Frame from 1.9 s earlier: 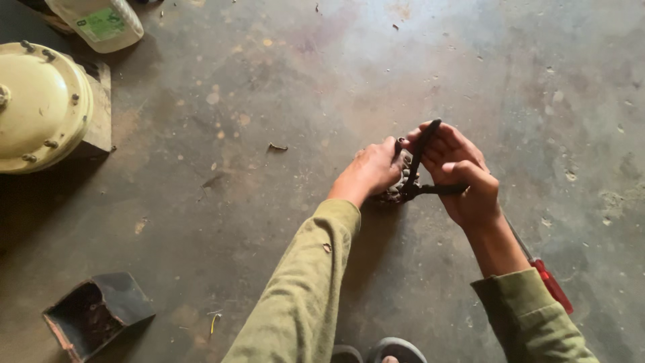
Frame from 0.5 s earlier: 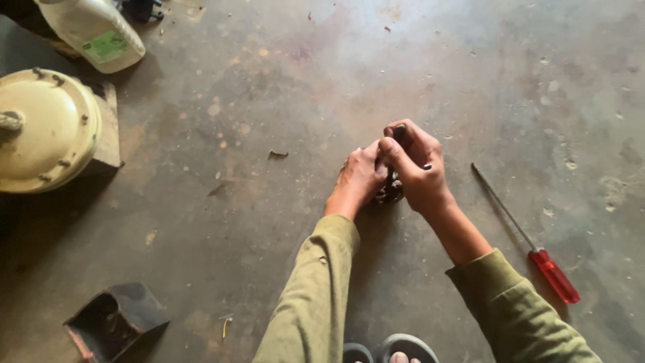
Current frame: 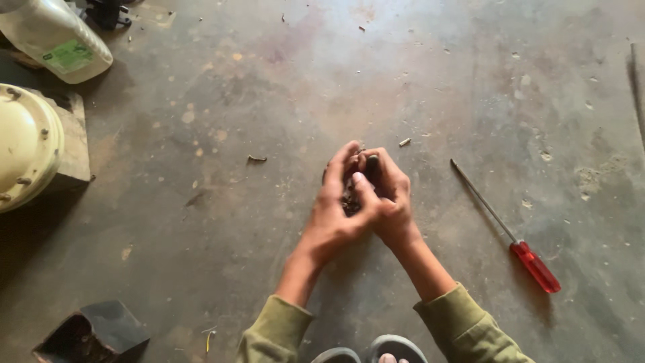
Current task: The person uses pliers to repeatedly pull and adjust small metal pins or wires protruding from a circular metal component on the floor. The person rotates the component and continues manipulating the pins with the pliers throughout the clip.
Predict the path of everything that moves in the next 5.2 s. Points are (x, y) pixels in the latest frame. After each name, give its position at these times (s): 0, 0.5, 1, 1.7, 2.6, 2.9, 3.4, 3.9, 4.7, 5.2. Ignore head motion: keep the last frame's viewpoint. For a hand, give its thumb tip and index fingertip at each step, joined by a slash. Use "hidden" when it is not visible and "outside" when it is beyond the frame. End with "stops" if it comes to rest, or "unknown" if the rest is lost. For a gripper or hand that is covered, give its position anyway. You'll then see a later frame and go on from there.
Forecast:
dark green-handled cutting pliers: (370, 175) (360, 153) (365, 139) (395, 184) (398, 186) (392, 196) (378, 217) (416, 202) (417, 212) (421, 206)
round metal motor stator with coils and shaft: (352, 197) hidden hidden (363, 186) (362, 182) (369, 172) (373, 181) (375, 183) stops
left hand: (378, 205)/(349, 148) (409, 170)/(373, 122) (385, 145)/(358, 129) (377, 165)/(377, 154) (368, 148)/(367, 159) (361, 135)/(367, 158) (371, 146)/(373, 160) (389, 150)/(381, 160) (382, 153)/(375, 159) (379, 149)/(371, 159)
right hand: (361, 173)/(360, 167) (361, 131)/(356, 142) (349, 120)/(346, 142) (404, 154)/(381, 164) (458, 130)/(435, 161) (377, 196)/(377, 213) (360, 262)/(380, 267) (480, 174)/(466, 188) (480, 193)/(465, 215) (487, 179)/(453, 193)

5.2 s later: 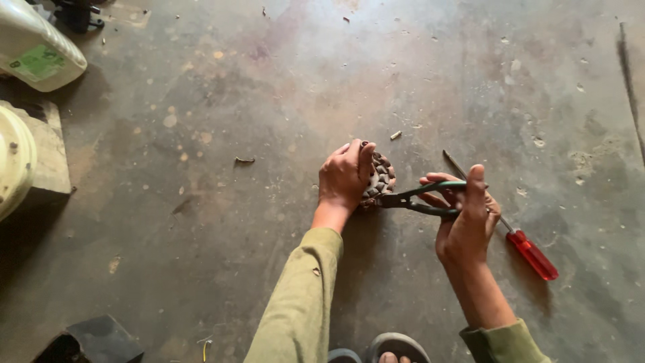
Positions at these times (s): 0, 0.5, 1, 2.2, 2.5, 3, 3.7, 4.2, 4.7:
dark green-handled cutting pliers: (415, 200) (410, 186) (431, 174) (432, 176) (415, 173) (388, 164) (377, 162) (369, 154) (374, 158)
round metal motor stator with coils and shaft: (370, 180) (371, 181) (372, 179) (372, 177) (354, 153) (355, 158) stops
left hand: (370, 144)/(362, 154) (370, 144)/(363, 154) (367, 144)/(362, 155) (371, 159)/(362, 158) (361, 146)/(354, 142) (371, 147)/(363, 140) (368, 145)/(361, 140) (363, 139)/(358, 138) (366, 136)/(356, 137)
right hand: (480, 169)/(447, 184) (442, 188)/(427, 146) (458, 188)/(451, 130) (453, 190)/(444, 138) (435, 196)/(425, 142) (409, 197)/(397, 130) (411, 180)/(394, 116) (394, 174)/(387, 112) (388, 159)/(382, 104)

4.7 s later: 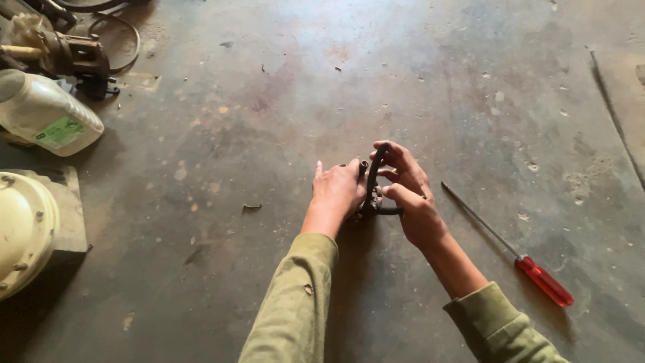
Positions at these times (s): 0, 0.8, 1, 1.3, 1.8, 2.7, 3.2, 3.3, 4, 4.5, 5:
dark green-handled cutting pliers: (375, 195) (377, 188) (377, 187) (364, 183) (350, 173) (378, 197) (371, 202) (380, 205) (367, 234) (396, 207) (394, 188)
left hand: (366, 172)/(356, 172) (361, 169)/(353, 165) (360, 171)/(354, 164) (360, 164)/(333, 134) (388, 185)/(360, 143) (353, 207)/(356, 181) (361, 175)/(354, 169) (361, 178)/(353, 170) (362, 173)/(351, 170) (365, 175)/(360, 165) (359, 173)/(357, 167)
right hand: (389, 195)/(378, 144) (401, 169)/(391, 150) (401, 158)/(387, 144) (376, 152)/(365, 151) (349, 146)/(342, 155) (383, 152)/(364, 174) (385, 159)/(378, 177) (407, 156)/(399, 180) (340, 286)/(367, 289) (434, 168)/(426, 186) (431, 148)/(408, 166)

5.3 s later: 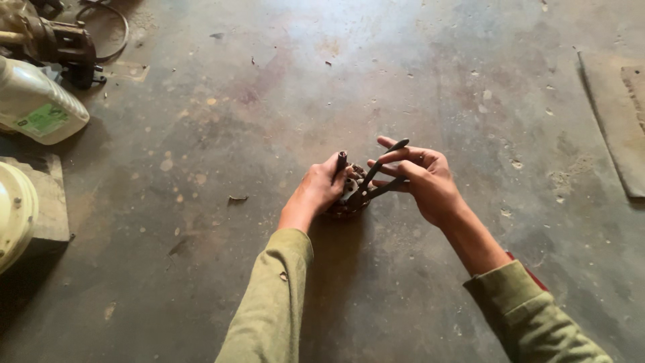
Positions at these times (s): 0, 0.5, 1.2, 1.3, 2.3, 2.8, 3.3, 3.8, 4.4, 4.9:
dark green-handled cutting pliers: (374, 182) (365, 198) (365, 197) (368, 206) (368, 203) (368, 209) (375, 189) (374, 179) (365, 176) (371, 169)
left hand: (345, 170)/(344, 161) (381, 162)/(378, 157) (335, 100)/(352, 108) (356, 104)/(372, 112) (378, 142)/(361, 148) (382, 142)/(369, 140) (376, 140)/(369, 144) (362, 139)/(360, 149) (344, 170)/(347, 143) (349, 159)/(345, 145)
right hand: (397, 159)/(384, 162) (376, 177)/(368, 178) (410, 178)/(405, 173) (413, 179)/(413, 166) (373, 214)/(366, 176) (376, 218)/(368, 185) (380, 197)/(374, 150) (355, 177)/(355, 142) (361, 165)/(356, 139) (388, 158)/(387, 117)

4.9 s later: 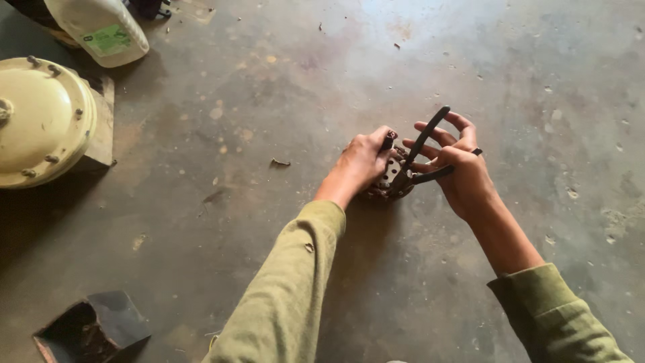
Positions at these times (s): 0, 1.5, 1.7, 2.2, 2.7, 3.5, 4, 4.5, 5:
dark green-handled cutting pliers: (417, 164) (442, 222) (440, 217) (454, 206) (415, 170) (405, 165) (401, 163) stops
left hand: (394, 149)/(393, 134) (387, 154)/(387, 146) (390, 156)/(387, 147) (391, 157)/(388, 148) (399, 154)/(393, 145) (398, 153)/(399, 136) (395, 150)/(395, 133) (392, 148)/(390, 140) (391, 150)/(396, 133)
right hand: (440, 156)/(447, 115) (429, 205)/(427, 201) (427, 199)/(431, 202) (493, 203)/(461, 173) (448, 198)/(422, 123) (427, 175)/(404, 126) (410, 154)/(397, 119) (400, 126)/(396, 118) (408, 133)/(402, 112)

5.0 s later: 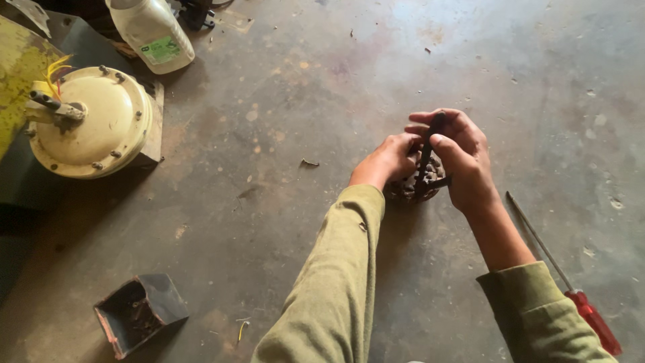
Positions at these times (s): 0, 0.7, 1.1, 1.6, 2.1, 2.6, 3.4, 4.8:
dark green-handled cutting pliers: (426, 167) (424, 164) (425, 165) (418, 159) (440, 141) (412, 141) (438, 180) (449, 206)
left hand: (419, 154)/(425, 137) (417, 156)/(421, 136) (416, 153)/(420, 139) (416, 151)/(422, 133) (466, 181)/(435, 118) (452, 154)/(429, 123) (420, 166)/(424, 144) (418, 158)/(413, 155)
right hand: (437, 137)/(431, 116) (421, 134)/(423, 117) (424, 126)/(420, 115) (416, 126)/(416, 123) (424, 127)/(420, 126) (422, 115)/(411, 127) (465, 122)/(442, 145) (510, 186)/(508, 202)

